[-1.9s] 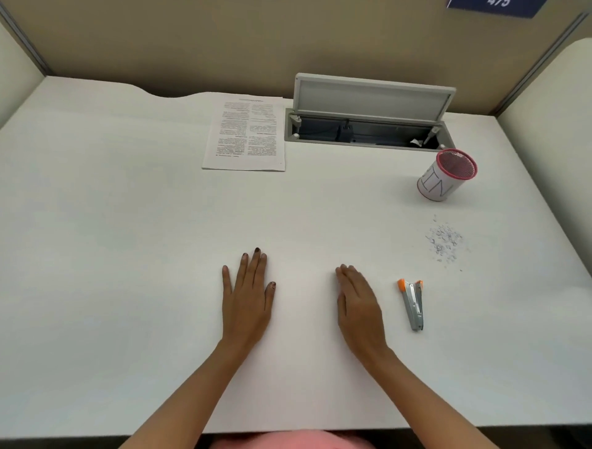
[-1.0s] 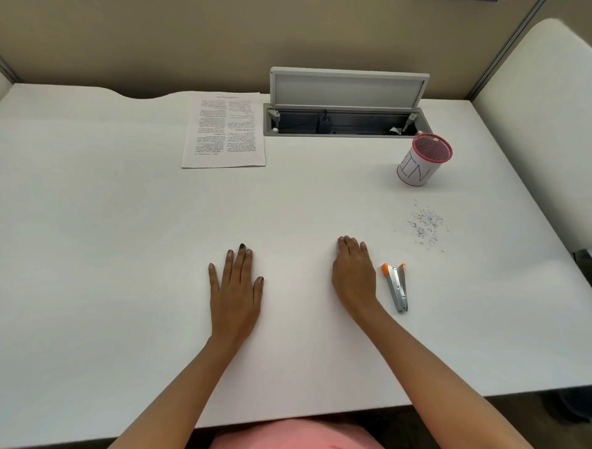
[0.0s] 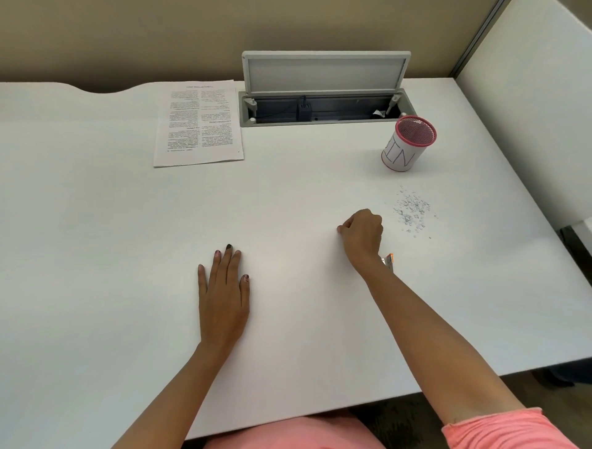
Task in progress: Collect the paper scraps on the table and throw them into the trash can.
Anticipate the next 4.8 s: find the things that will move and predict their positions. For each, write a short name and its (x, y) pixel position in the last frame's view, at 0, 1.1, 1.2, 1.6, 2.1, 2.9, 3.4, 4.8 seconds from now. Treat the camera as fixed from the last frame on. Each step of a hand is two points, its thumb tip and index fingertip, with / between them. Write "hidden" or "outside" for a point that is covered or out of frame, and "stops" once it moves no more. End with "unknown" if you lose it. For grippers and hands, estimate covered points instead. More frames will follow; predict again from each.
right hand: (342, 230)/(347, 229) (346, 233)/(343, 231) (342, 233)/(342, 231) (344, 234)/(344, 233) (344, 235)/(342, 240) (341, 235)/(342, 238) (352, 235)/(346, 237) (338, 242)/(342, 243)

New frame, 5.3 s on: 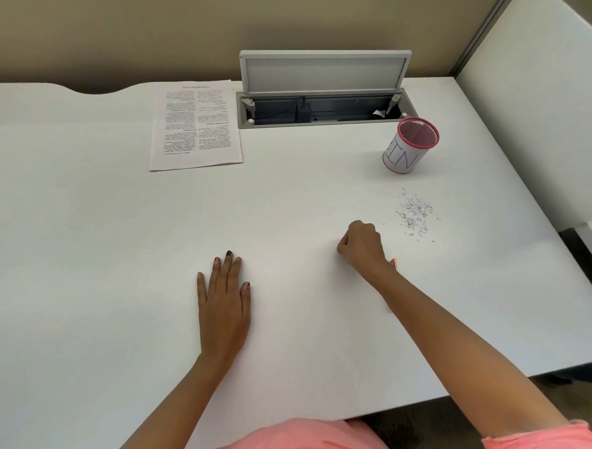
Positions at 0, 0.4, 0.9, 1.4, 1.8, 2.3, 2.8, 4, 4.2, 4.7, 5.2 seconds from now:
left hand: (241, 285)/(235, 260) (242, 285)/(235, 261) (242, 285)/(235, 261) (242, 285)/(235, 262) (241, 284)/(235, 261) (277, 260)/(271, 238) (322, 233)/(315, 214) stops
right hand: (351, 247)/(352, 246) (350, 244)/(347, 243) (344, 237)/(345, 237) (350, 245)/(353, 245) (358, 233)/(362, 230) (412, 183)/(410, 176) (434, 122)/(426, 118) (406, 211)/(441, 204) (396, 201)/(421, 189) (410, 241)/(406, 216) (421, 211)/(422, 204)

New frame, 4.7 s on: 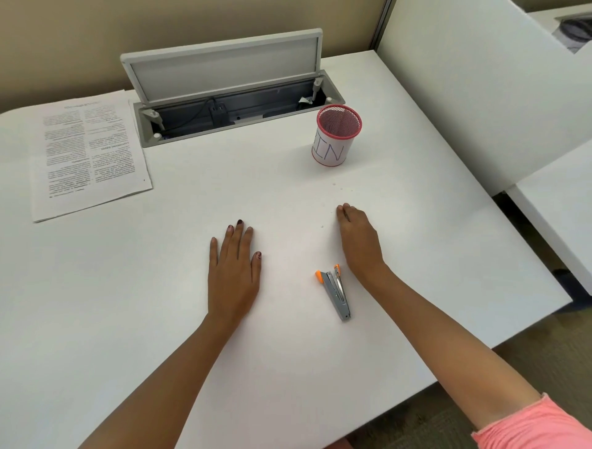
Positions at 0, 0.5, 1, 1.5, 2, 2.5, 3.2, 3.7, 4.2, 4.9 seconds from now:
small white and blue paper scraps: (351, 212) (350, 221) (349, 222) (349, 222) (349, 222) hidden hidden (344, 228) stops
right hand: (353, 238)/(345, 212) (357, 205)/(358, 198) (350, 103)/(351, 101) (358, 121)/(354, 111) (364, 227)/(359, 211) (319, 206)/(340, 185) (362, 256)/(343, 237) (357, 222)/(352, 217) (354, 116)/(356, 109) (355, 147)/(341, 139)

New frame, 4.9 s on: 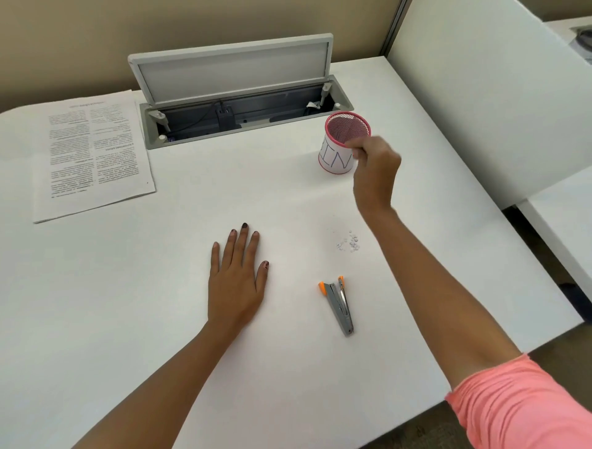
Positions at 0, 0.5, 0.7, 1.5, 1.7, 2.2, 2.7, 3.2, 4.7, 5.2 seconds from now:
small white and blue paper scraps: (349, 243) hidden hidden hidden hidden hidden (362, 259) (365, 160) (358, 264) hidden
right hand: (363, 157)/(349, 148) (332, 218)/(319, 203) (361, 244)/(337, 227) (320, 236)/(319, 211) (339, 244)/(316, 225) (374, 299)/(358, 285) (365, 259)/(366, 256) (368, 154)/(368, 148) (383, 283)/(370, 266) (358, 276)/(359, 253)

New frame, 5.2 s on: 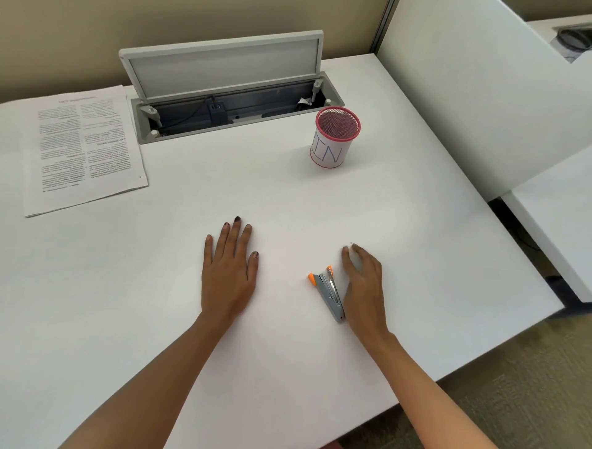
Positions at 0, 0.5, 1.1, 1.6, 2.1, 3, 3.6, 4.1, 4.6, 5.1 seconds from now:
small white and blue paper scraps: hidden hidden hidden (344, 247) (358, 126) (340, 256) (340, 256) (343, 251) (347, 246) (350, 241)
right hand: (349, 266)/(350, 244) (348, 271)/(339, 267) (350, 258)/(342, 252) (344, 243)/(344, 241) (358, 124)/(360, 116) (346, 178)/(344, 166) (345, 270)/(338, 263) (332, 259)/(337, 248) (342, 250)/(336, 246) (361, 235)/(361, 234)

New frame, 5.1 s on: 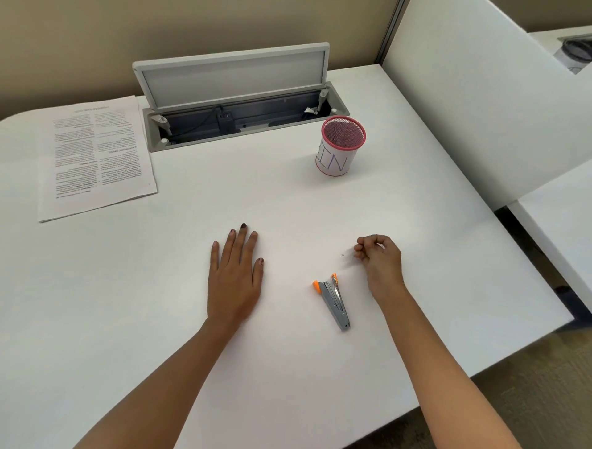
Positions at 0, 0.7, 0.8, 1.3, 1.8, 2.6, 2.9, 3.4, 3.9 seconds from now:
small white and blue paper scraps: (355, 249) hidden hidden hidden hidden hidden (369, 253) hidden hidden
right hand: (366, 243)/(366, 242) (347, 255)/(346, 257) (350, 254)/(348, 260) (355, 256)/(358, 258) (356, 260)/(352, 263) (370, 252)/(374, 255) (370, 251)/(366, 246) (370, 122)/(356, 116) (363, 109)/(347, 107)

